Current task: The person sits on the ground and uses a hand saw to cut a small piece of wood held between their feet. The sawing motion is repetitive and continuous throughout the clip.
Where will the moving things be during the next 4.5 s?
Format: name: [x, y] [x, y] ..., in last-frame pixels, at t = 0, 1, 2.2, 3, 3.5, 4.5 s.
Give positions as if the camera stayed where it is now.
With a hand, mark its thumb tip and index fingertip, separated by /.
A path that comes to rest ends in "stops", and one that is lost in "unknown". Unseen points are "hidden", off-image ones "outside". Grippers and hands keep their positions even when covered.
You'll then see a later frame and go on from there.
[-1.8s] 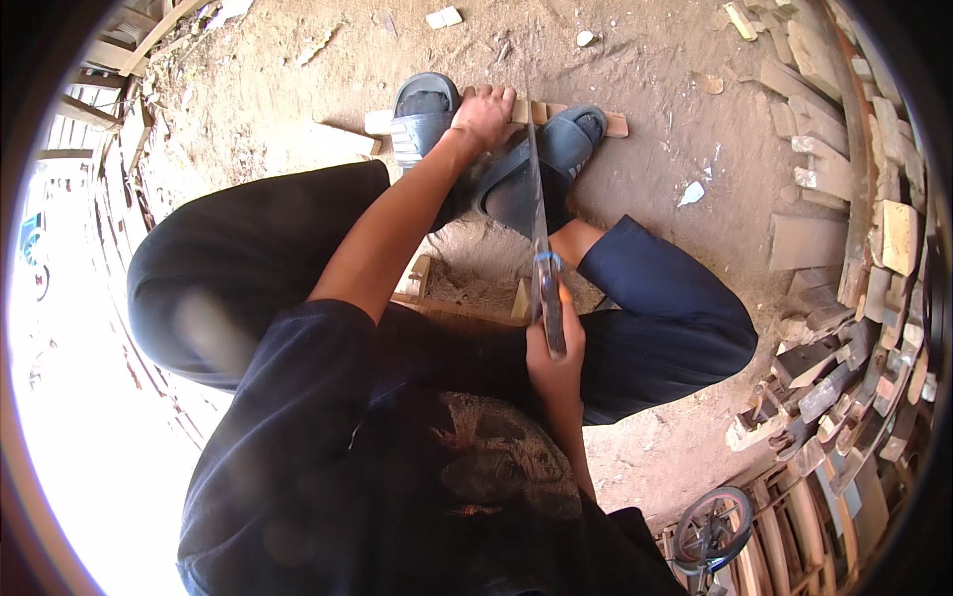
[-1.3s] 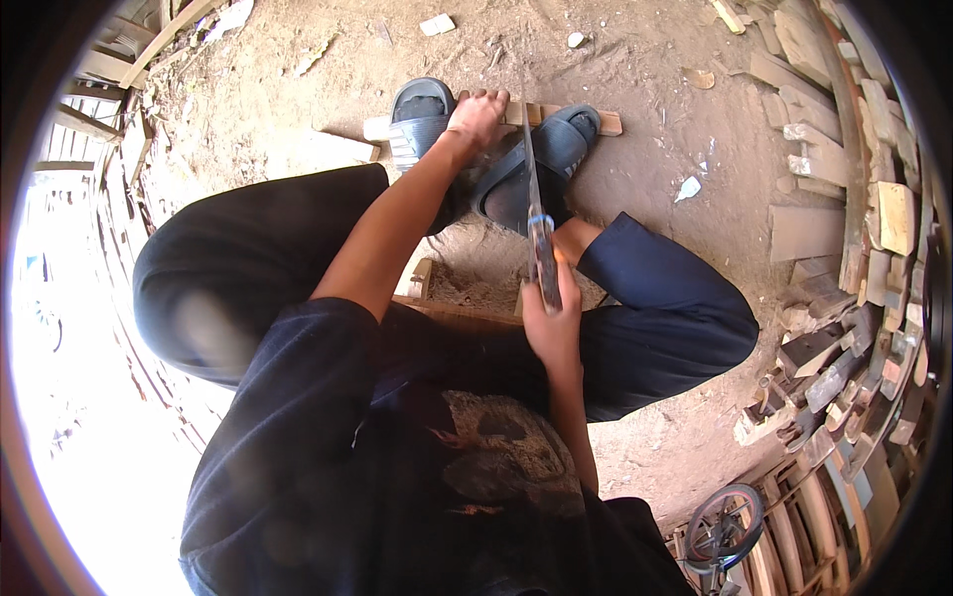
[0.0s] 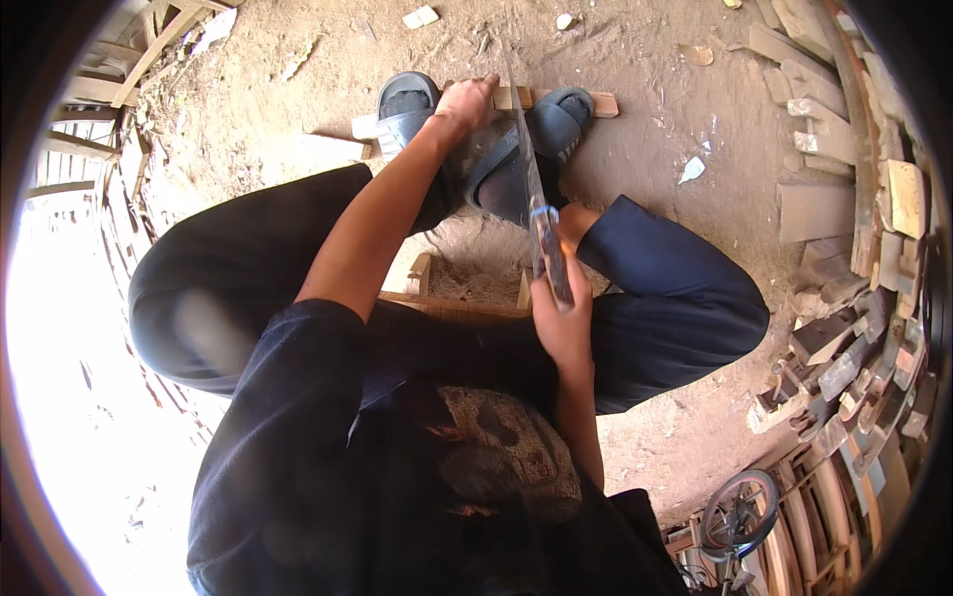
hand saw with dark handle and blue band: [535, 186] [535, 230] [536, 250] [531, 210] [522, 158] [530, 199]
right hand: [539, 281]/[551, 235] [540, 327]/[556, 279] [546, 348]/[553, 298] [537, 301]/[541, 267] [521, 268]/[535, 222] [526, 281]/[548, 231]

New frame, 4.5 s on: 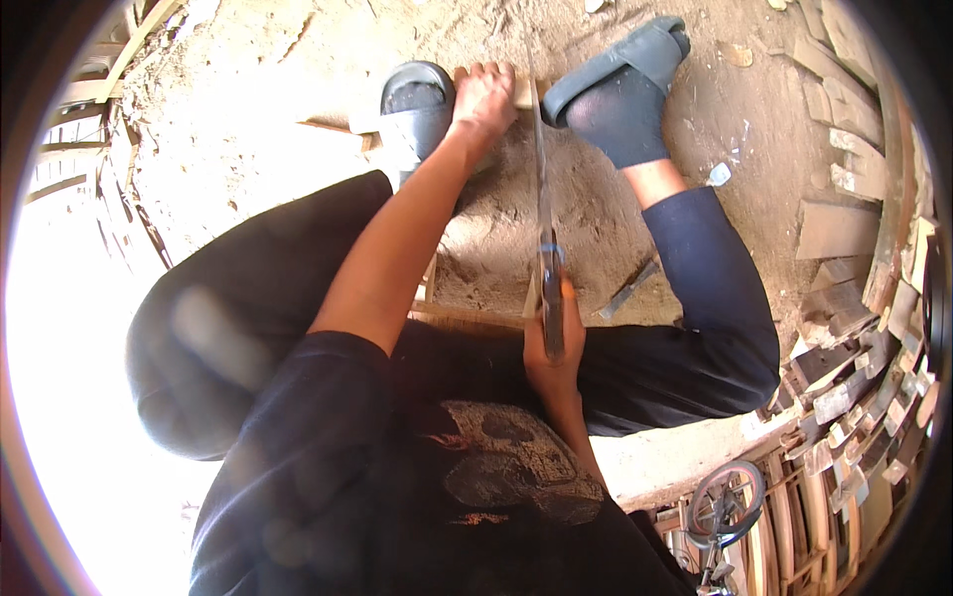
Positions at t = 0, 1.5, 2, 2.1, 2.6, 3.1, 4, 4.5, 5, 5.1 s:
hand saw with dark handle and blue band: [545, 216] [549, 131] [537, 123] [560, 150] [540, 208] [555, 285] [557, 280] [569, 280] [564, 240] [562, 242]
left hand: [500, 98]/[500, 73] [515, 111]/[504, 87] [505, 113]/[498, 90] [526, 115]/[522, 89] [516, 114]/[503, 73] [521, 106]/[499, 73] [523, 104]/[507, 66] [515, 108]/[495, 61] stops
right hand: [536, 305]/[563, 254] [541, 227]/[559, 183] [532, 216]/[549, 173] [547, 245]/[566, 201] [528, 301]/[548, 263] [552, 389]/[582, 340] [555, 376]/[579, 329] [569, 381]/[584, 343] [557, 355]/[591, 329] [554, 351]/[574, 337]

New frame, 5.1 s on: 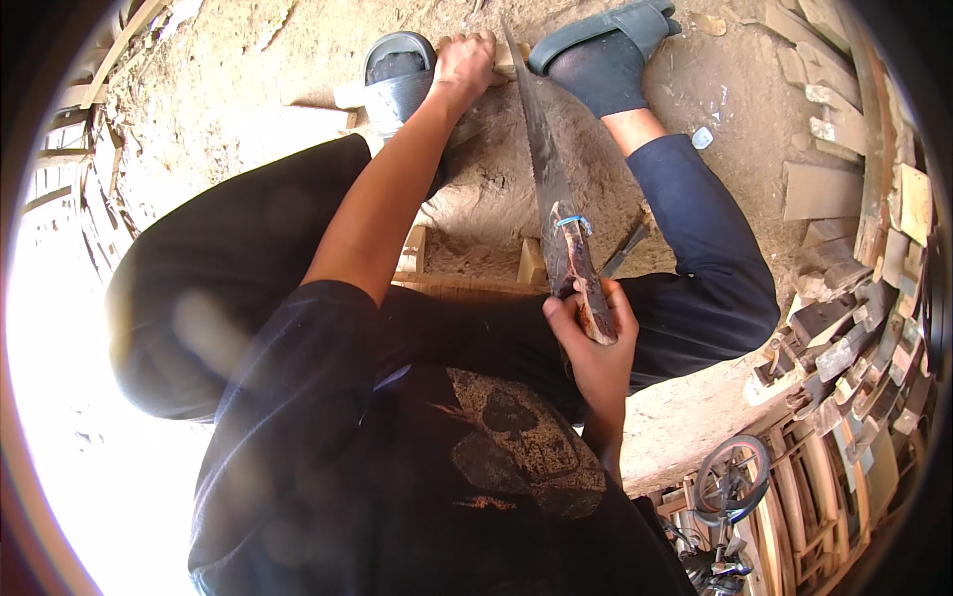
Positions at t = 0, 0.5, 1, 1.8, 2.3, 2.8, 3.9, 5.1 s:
hand saw with dark handle and blue band: [554, 191] [571, 232] [561, 218] [555, 241] [553, 217] [554, 204] [553, 223] [567, 245]
right hand: [555, 303]/[574, 288] [577, 345]/[576, 341] [546, 340]/[569, 349] [552, 336]/[555, 348] [558, 305]/[558, 314] [553, 286]/[557, 303] [551, 317]/[554, 328] [563, 335]/[562, 347]

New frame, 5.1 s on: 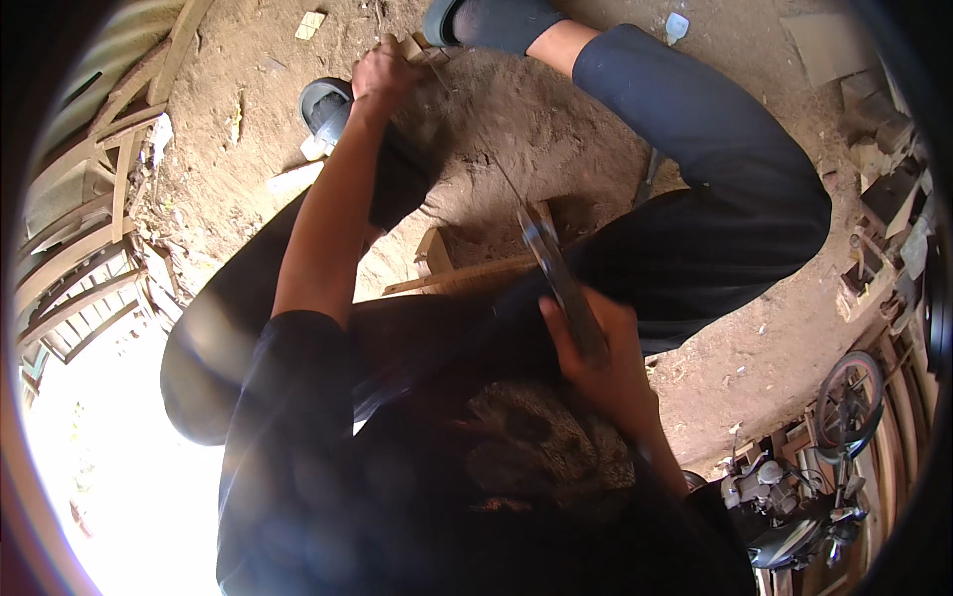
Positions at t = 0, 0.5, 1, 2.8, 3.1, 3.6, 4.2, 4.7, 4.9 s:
hand saw with dark handle and blue band: [523, 206] [502, 169] [527, 191] [501, 163] [499, 155] [533, 204] [485, 149] [490, 153] [483, 163]
right hand: [547, 304]/[556, 315] [528, 263]/[539, 276] [565, 293]/[580, 305] [548, 266]/[556, 278] [545, 259]/[558, 273] [549, 303]/[563, 314] [518, 255]/[534, 267] [518, 251]/[547, 220] [515, 259]/[534, 190]

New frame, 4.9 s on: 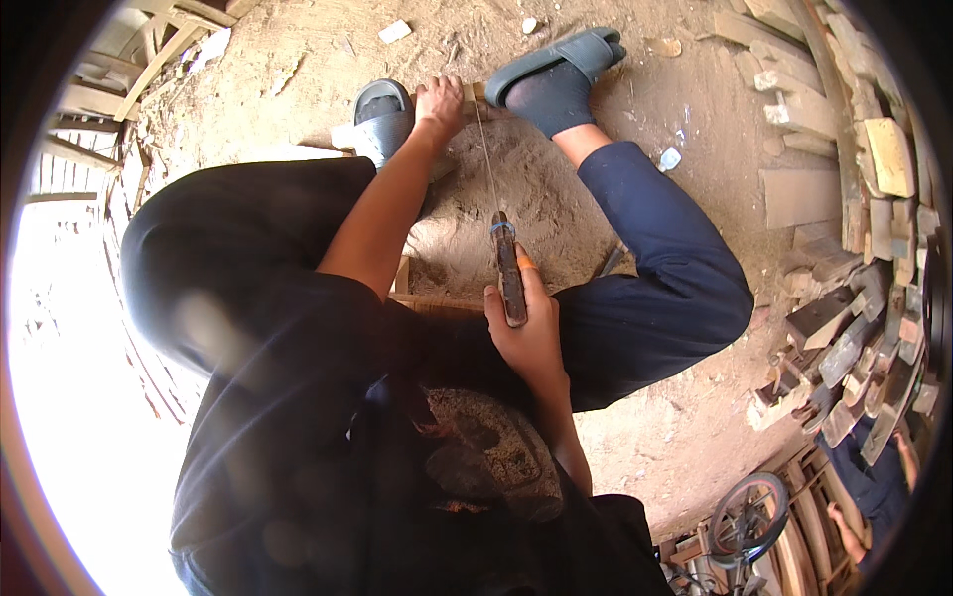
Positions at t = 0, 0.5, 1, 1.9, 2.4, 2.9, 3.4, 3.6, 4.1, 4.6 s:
hand saw with dark handle and blue band: [496, 206] [502, 231] [495, 239] [499, 203] [506, 238] [506, 236] [501, 203] [506, 236] [500, 207] [507, 258]
right hand: [492, 291]/[525, 242] [511, 310]/[534, 258] [501, 313]/[523, 266] [512, 300]/[528, 258] [513, 320]/[532, 275] [511, 324]/[529, 278] [498, 290]/[523, 245] [501, 324]/[525, 280] [498, 299]/[521, 256] [508, 343]/[531, 294]

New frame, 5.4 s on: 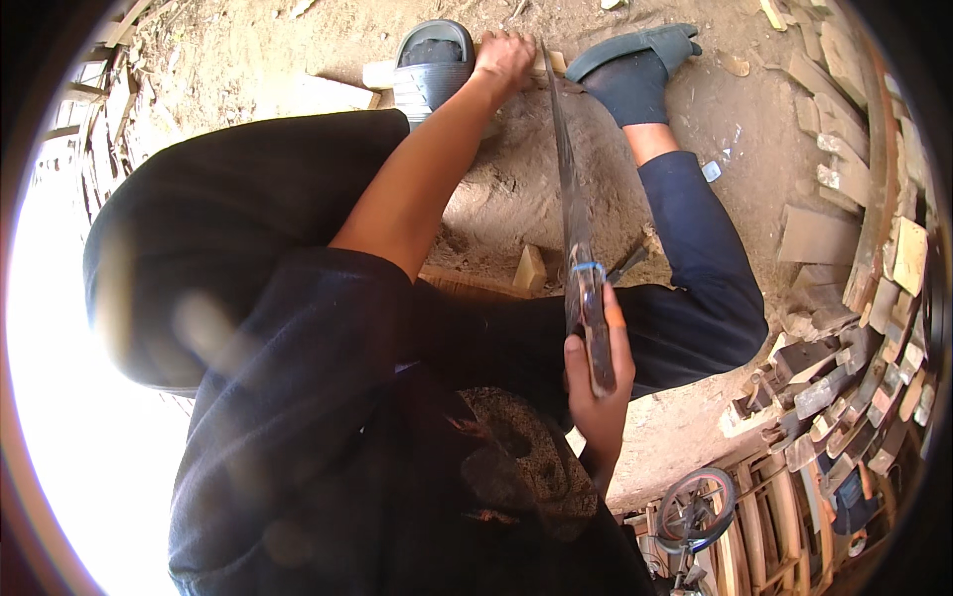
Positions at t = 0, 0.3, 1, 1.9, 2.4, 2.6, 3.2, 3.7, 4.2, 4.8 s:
hand saw with dark handle and blue band: [578, 231] [565, 207] [569, 221] [575, 235] [571, 231] [566, 231] [565, 208] [568, 250] [572, 225] [562, 261]
left hand: [519, 64]/[520, 42] [534, 80]/[527, 44] [535, 83]/[521, 42] [523, 84]/[514, 44] [530, 83]/[517, 42] [520, 71]/[515, 39] [512, 75]/[508, 41] [522, 85]/[506, 43] [512, 77]/[495, 38] [507, 77]/[488, 39]
right hand: [578, 348]/[609, 294] [564, 332]/[582, 289] [562, 335]/[581, 285] [575, 332]/[589, 290] [572, 338]/[591, 283] [571, 333]/[591, 279] [558, 319]/[584, 264] [561, 344]/[586, 289] [551, 338]/[587, 276] [555, 360]/[580, 302]

